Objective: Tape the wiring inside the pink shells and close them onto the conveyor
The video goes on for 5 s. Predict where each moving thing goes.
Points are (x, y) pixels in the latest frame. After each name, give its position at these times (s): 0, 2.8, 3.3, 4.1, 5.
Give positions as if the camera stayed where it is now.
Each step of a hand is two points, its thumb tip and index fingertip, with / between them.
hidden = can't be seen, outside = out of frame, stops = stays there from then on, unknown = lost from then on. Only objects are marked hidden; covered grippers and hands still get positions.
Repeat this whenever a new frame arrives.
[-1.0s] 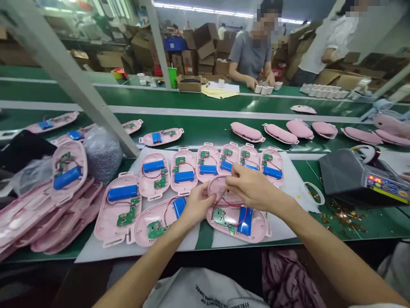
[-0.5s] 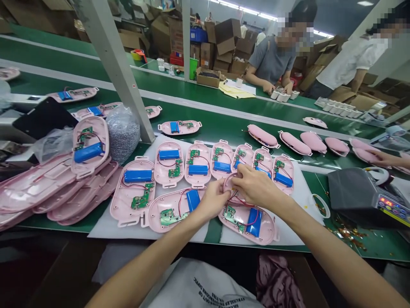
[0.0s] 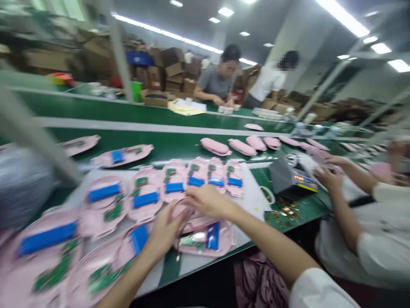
pink shell lid with wire: (195, 217) (207, 145) stops
pink shell lid with wire: hidden hidden (238, 216) (222, 209) (211, 198)
pink shell base with battery: (122, 156) (220, 225) (218, 237) stops
left hand: (192, 209)/(191, 202) (212, 206)/(205, 206) (201, 216)/(203, 217) (210, 212)/(203, 198) (206, 199)/(197, 195)

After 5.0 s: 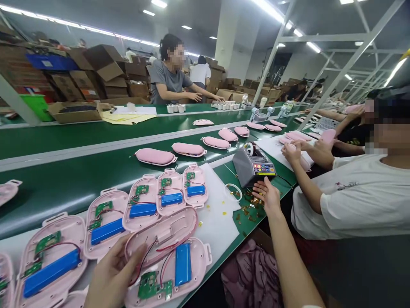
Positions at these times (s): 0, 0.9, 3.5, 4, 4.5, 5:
pink shell lid with wire: (161, 235) (171, 243) (154, 169) stops
pink shell lid with wire: hidden hidden hidden hidden (292, 292) (133, 276)
pink shell base with battery: (6, 192) (6, 192) hidden hidden (171, 280) (158, 297)
left hand: (149, 245)/(141, 239) (150, 263)/(154, 240) unknown
right hand: (264, 178)/(259, 183) (152, 252)/(158, 254) (308, 217)/(292, 207) unknown

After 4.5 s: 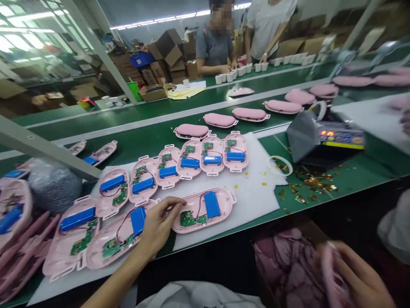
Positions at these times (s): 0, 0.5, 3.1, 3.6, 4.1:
pink shell lid with wire: (333, 275) (197, 190) (187, 187) (202, 189) (209, 193)
pink shell base with battery: (202, 210) (191, 216) stops
left hand: (181, 203)/(184, 202) (165, 201)/(171, 198) (174, 186)/(170, 187) (174, 195)/(180, 187) (172, 197)/(176, 190)
right hand: (320, 244)/(311, 244) (175, 182)/(174, 182) (319, 155)/(319, 159) (179, 188)/(184, 192) (186, 184)/(190, 180)

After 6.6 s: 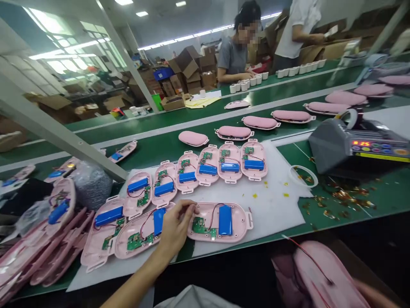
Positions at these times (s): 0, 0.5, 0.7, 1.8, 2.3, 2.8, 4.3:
pink shell lid with wire: (327, 275) (218, 203) (221, 201) hidden hidden (204, 198) (203, 205)
left hand: (193, 205)/(195, 207) (178, 211)/(182, 208) (184, 207)/(182, 203) unknown
right hand: (314, 254)/(307, 237) (200, 196)/(199, 199) (204, 191)/(204, 194) (299, 143)/(302, 136) (386, 149)/(383, 144) (342, 168)/(339, 174) (206, 203)/(206, 201)

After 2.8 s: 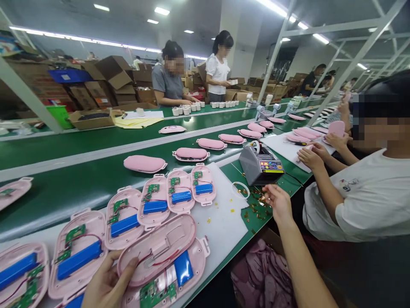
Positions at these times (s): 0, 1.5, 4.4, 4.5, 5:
pink shell lid with wire: (158, 248) (153, 265) (136, 175) stops
pink shell lid with wire: hidden hidden (290, 285) (295, 274) (203, 273)
pink shell base with battery: (13, 192) (13, 192) (179, 275) (183, 269) (179, 304)
left hand: (142, 253)/(136, 251) (146, 273)/(159, 252) (173, 279)/(174, 273) (172, 270)/(172, 266) (152, 286)/(163, 276)
right hand: (266, 186)/(265, 189) (166, 260)/(166, 257) (295, 279)/(293, 280) (319, 288)/(314, 294) (201, 235)/(192, 251)

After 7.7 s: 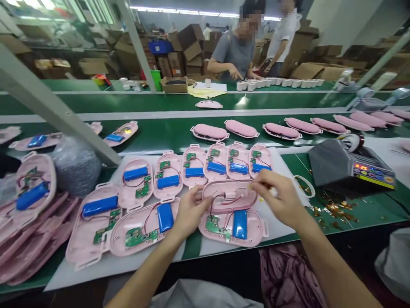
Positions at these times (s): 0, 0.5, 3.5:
pink shell lid with wire: (229, 196) (232, 195) (189, 130)
right hand: (258, 186)/(257, 193) (217, 190)/(227, 190) unknown

